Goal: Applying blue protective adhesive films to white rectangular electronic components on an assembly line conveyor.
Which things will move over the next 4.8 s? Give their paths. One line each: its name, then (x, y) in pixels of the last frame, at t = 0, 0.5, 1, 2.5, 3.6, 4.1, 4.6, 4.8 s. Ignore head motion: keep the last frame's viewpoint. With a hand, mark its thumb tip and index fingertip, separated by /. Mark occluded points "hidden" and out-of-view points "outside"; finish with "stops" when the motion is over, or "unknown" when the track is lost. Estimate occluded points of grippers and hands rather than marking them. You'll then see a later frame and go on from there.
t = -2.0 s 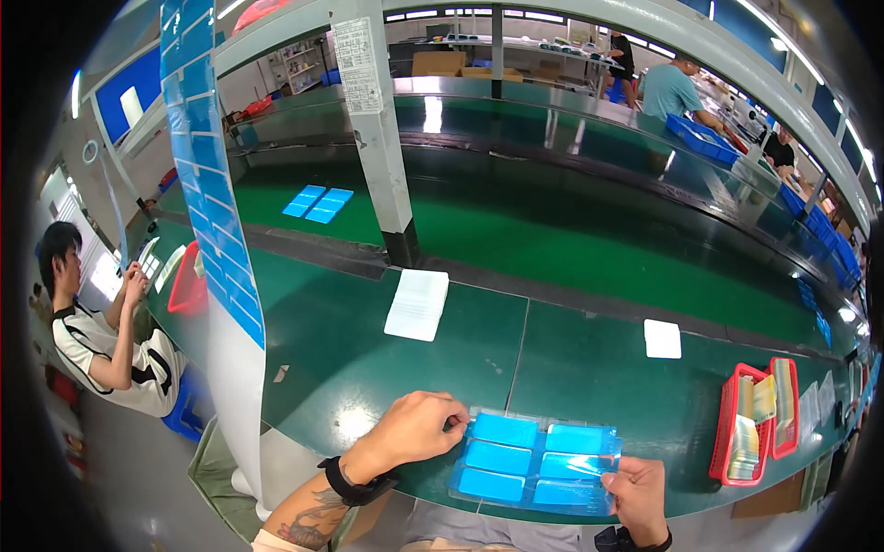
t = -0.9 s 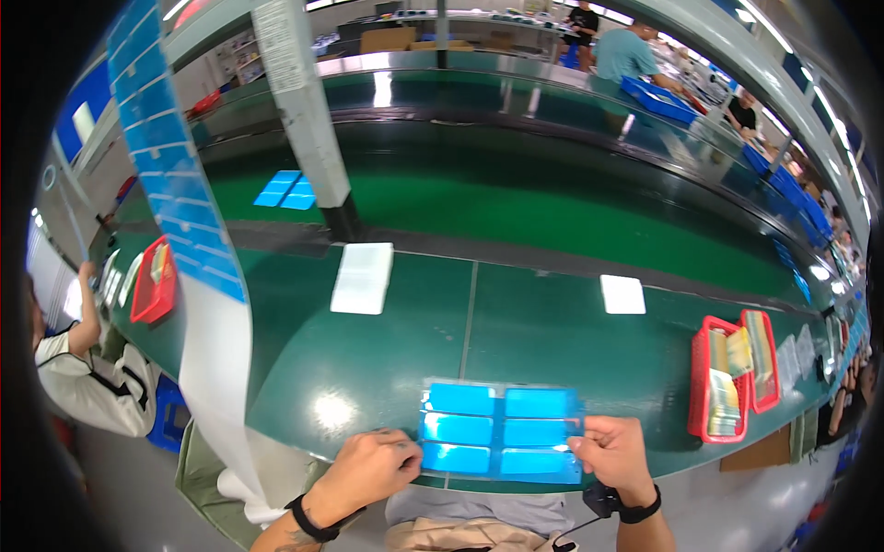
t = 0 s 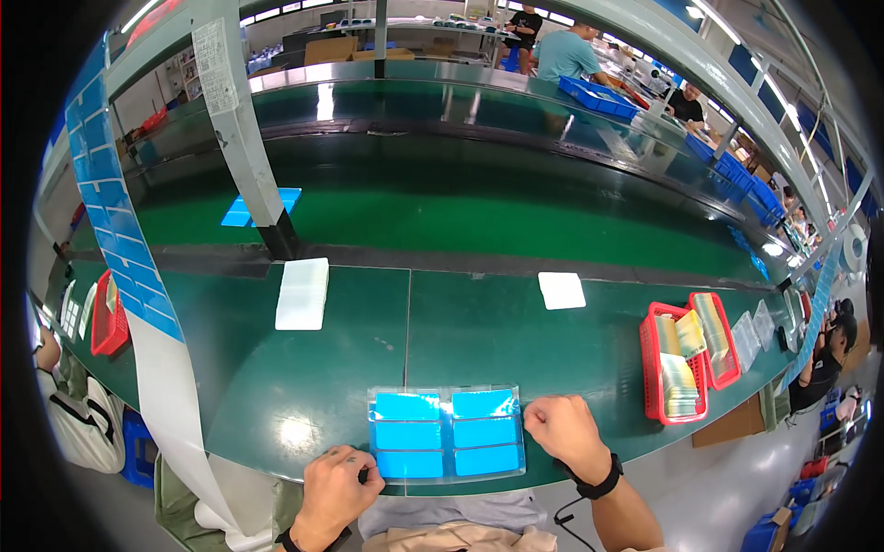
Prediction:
blue adhesive film sheet: (446, 433) (447, 431) (444, 437) (461, 484) (655, 214) stops
bunch of white rectangular components: (300, 317) (300, 317) (300, 317) (300, 317) (306, 337) (306, 344) (306, 349) (294, 382)
bunch of white rectangular components: (562, 298) (562, 298) (562, 298) (562, 298) (569, 298) (567, 297) (571, 305) (568, 360)
left hand: (371, 470)/(369, 469) (369, 470)/(368, 467) (410, 454)/(417, 430) (418, 484)/(360, 422) (302, 350)/(304, 326) (301, 359)/(297, 338) (296, 357)/(291, 345) (288, 378)/(282, 375)
right hand: (531, 416)/(530, 419) (542, 467)/(541, 468) (482, 450)/(468, 425) (502, 419)/(532, 440) (580, 317)/(584, 306) (572, 308)/(574, 279) (572, 318)/(581, 302) (558, 353)/(554, 354)

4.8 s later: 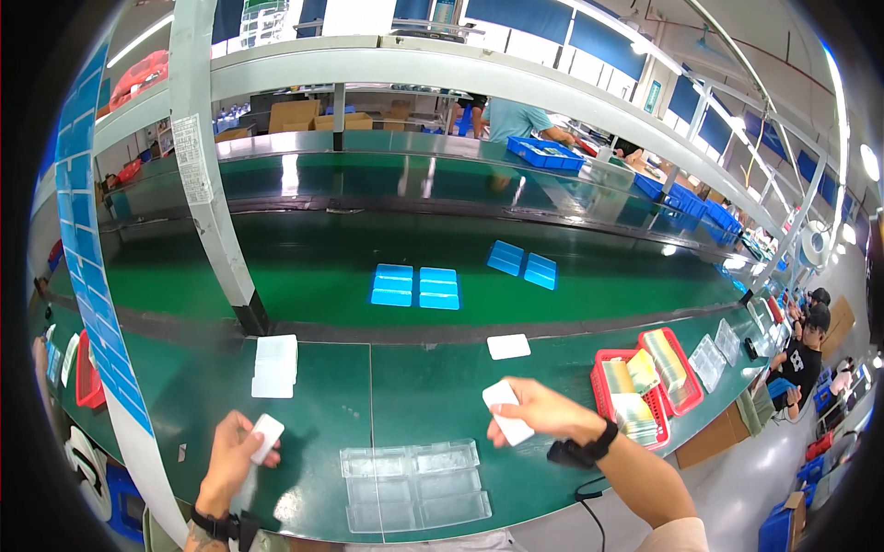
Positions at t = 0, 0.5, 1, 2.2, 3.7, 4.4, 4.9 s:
bunch of white rectangular components: (265, 436) (311, 523) (386, 509) (379, 490) (362, 474) (349, 470) (348, 477)
bunch of white rectangular components: (507, 411) (523, 525) (445, 500) (426, 486) (411, 472) (409, 467) (406, 475)
left hand: (260, 433)/(254, 430) (299, 515)/(321, 514) (385, 510)/(387, 502) (374, 481)/(380, 475) (375, 500)/(366, 462) (385, 528)/(372, 485) (391, 548)/(370, 506)
right hand: (494, 405)/(491, 407) (515, 511)/(501, 523) (447, 502)/(443, 493) (423, 476)/(427, 469) (416, 501)/(429, 460) (407, 529)/(420, 485) outside/(421, 512)

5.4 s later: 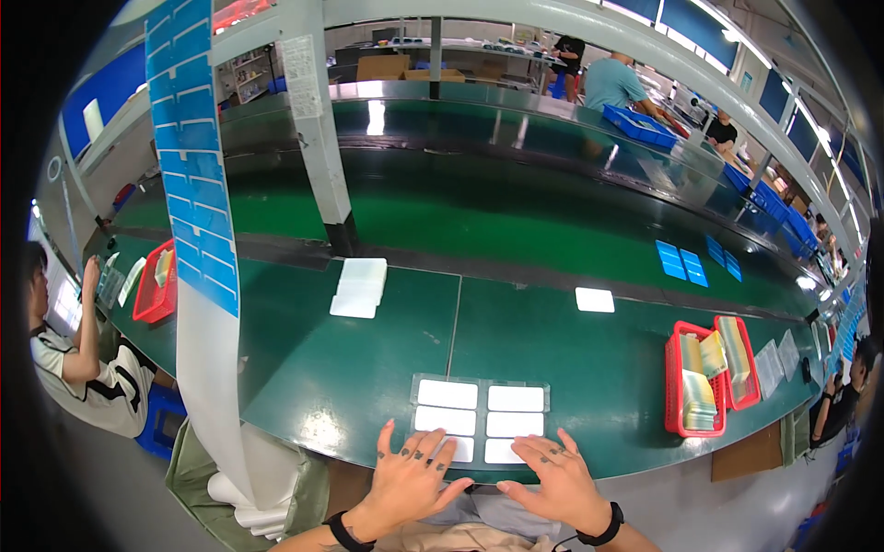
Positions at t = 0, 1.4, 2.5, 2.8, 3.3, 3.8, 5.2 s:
blue adhesive film sheet: hidden hidden (506, 416) (576, 533) (424, 533) (466, 457) (501, 429)
roll strip of blue films on white backing: (197, 214) (195, 181) (187, 240) (149, 261) (210, 256) stops
left hand: (465, 485)/(452, 443) (193, 372)/(192, 368) (221, 517)/(205, 492) (242, 529)/(237, 509) (398, 495)/(446, 486) (351, 402)/(400, 396) (418, 401)/(420, 397)
right hand: (498, 494)/(512, 454) (436, 528)/(429, 510) (607, 438)/(614, 419) (623, 534)/(613, 528) (514, 543)/(519, 503) (542, 482)/(533, 467) (562, 436)/(555, 428)

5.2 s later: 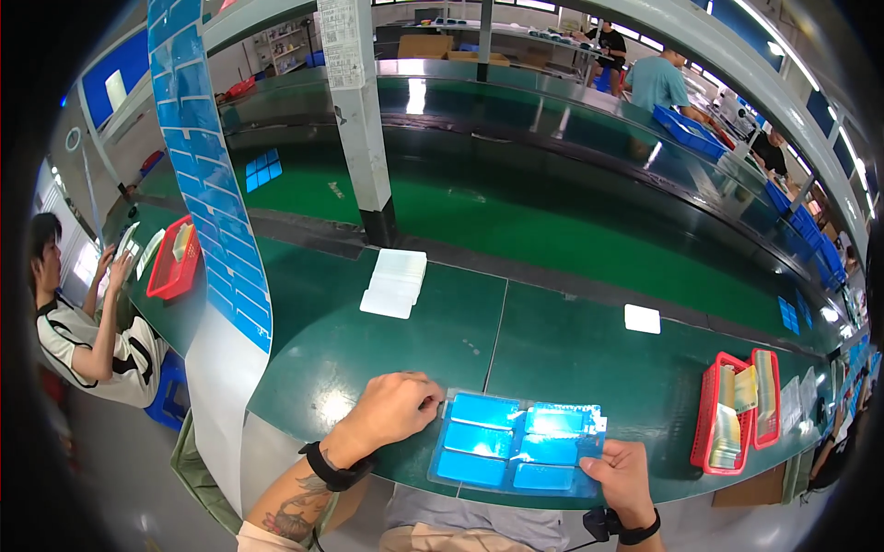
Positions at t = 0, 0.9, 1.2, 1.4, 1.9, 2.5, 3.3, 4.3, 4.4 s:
left hand: (435, 405)/(437, 400) (442, 418)/(441, 415) (433, 468)/(434, 461) (426, 467)/(428, 466) (424, 466)/(424, 465) (424, 467)/(425, 465) (452, 460)/(462, 443) (456, 489)/(431, 421) (454, 489)/(424, 420)
right hand: (580, 459)/(573, 449) (583, 460)/(577, 450) (580, 463)/(574, 455) (574, 466)/(571, 457) (594, 439)/(596, 432) (588, 474)/(586, 474) (566, 474)/(561, 453) (580, 443)/(589, 463) (580, 443)/(590, 466)

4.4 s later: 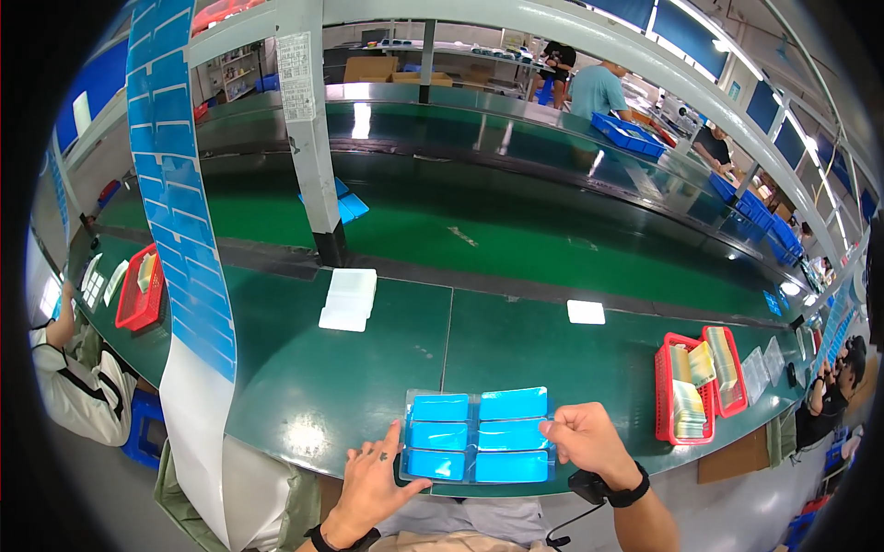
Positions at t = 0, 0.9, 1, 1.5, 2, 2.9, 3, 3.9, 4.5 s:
blue adhesive film sheet: (477, 435) (699, 263) stops
bunch of white rectangular components: (343, 319) (349, 318) (350, 318) (348, 333) (341, 341) (346, 354) (346, 356) (334, 403) (334, 399)
thin stack of white rectangular components: (586, 312) (586, 312) (586, 312) (580, 310) (586, 318) (590, 328) (587, 328) (595, 333) (595, 333)
left hand: (426, 488)/(389, 424) (346, 344)/(349, 308) (343, 324)/(351, 289) (338, 345)/(344, 317) (337, 348)/(335, 328) (339, 349)/(336, 345) (338, 352)/(335, 347) (333, 403)/(330, 397) (332, 399)/(329, 393)
right hand: (537, 427)/(551, 448) (615, 264)/(633, 279) (600, 284)/(616, 294) (584, 315)/(587, 306) (587, 329)/(593, 309) (586, 328)/(598, 316) (584, 335)/(595, 320) (364, 307)/(371, 287) (364, 295)/(371, 292)

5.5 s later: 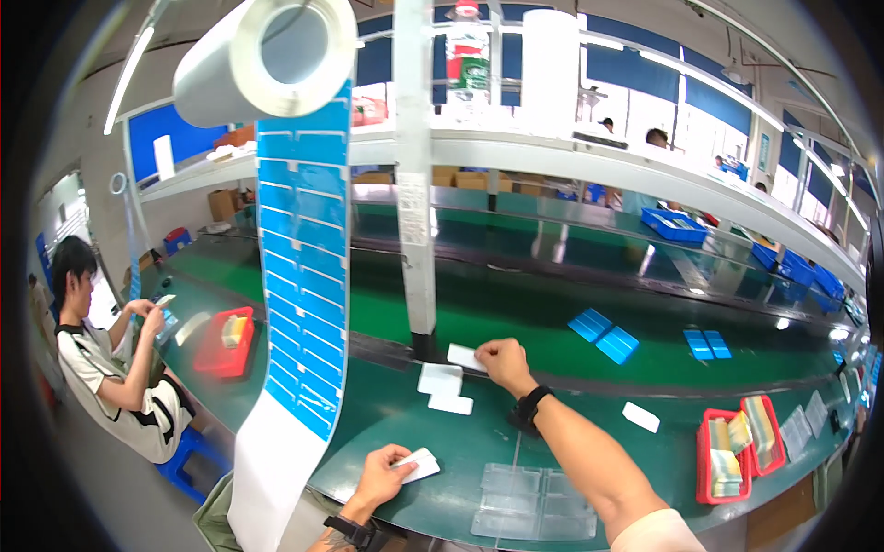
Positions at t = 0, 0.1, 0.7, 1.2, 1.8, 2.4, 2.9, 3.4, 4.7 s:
bunch of white rectangular components: (417, 465) (411, 466) (404, 470) (406, 470) (370, 492) (365, 486) (388, 487) (505, 521) (505, 533)
thin stack of white rectangular components: (641, 417) (641, 417) (630, 418) (618, 451) (654, 503) (661, 505) (642, 501) (574, 511) (560, 536)
white rectangular component: (467, 357) (507, 361) (631, 415) hidden hidden hidden hidden hidden hidden
left hand: (414, 464)/(410, 459) (407, 467)/(403, 460) (400, 468)/(400, 462) (402, 473)/(402, 467) (371, 493)/(370, 490) (364, 484)/(362, 470) (380, 478)/(397, 477) (498, 518)/(499, 513) (485, 547)/(508, 529)
right hand: (480, 354)/(480, 355) (521, 354)/(522, 356) (633, 417)/(645, 403) (623, 456)/(630, 450) (647, 505)/(649, 502) (660, 506)/(656, 502) (647, 491)/(631, 498) (570, 519)/(579, 513) (575, 549)/(573, 545)

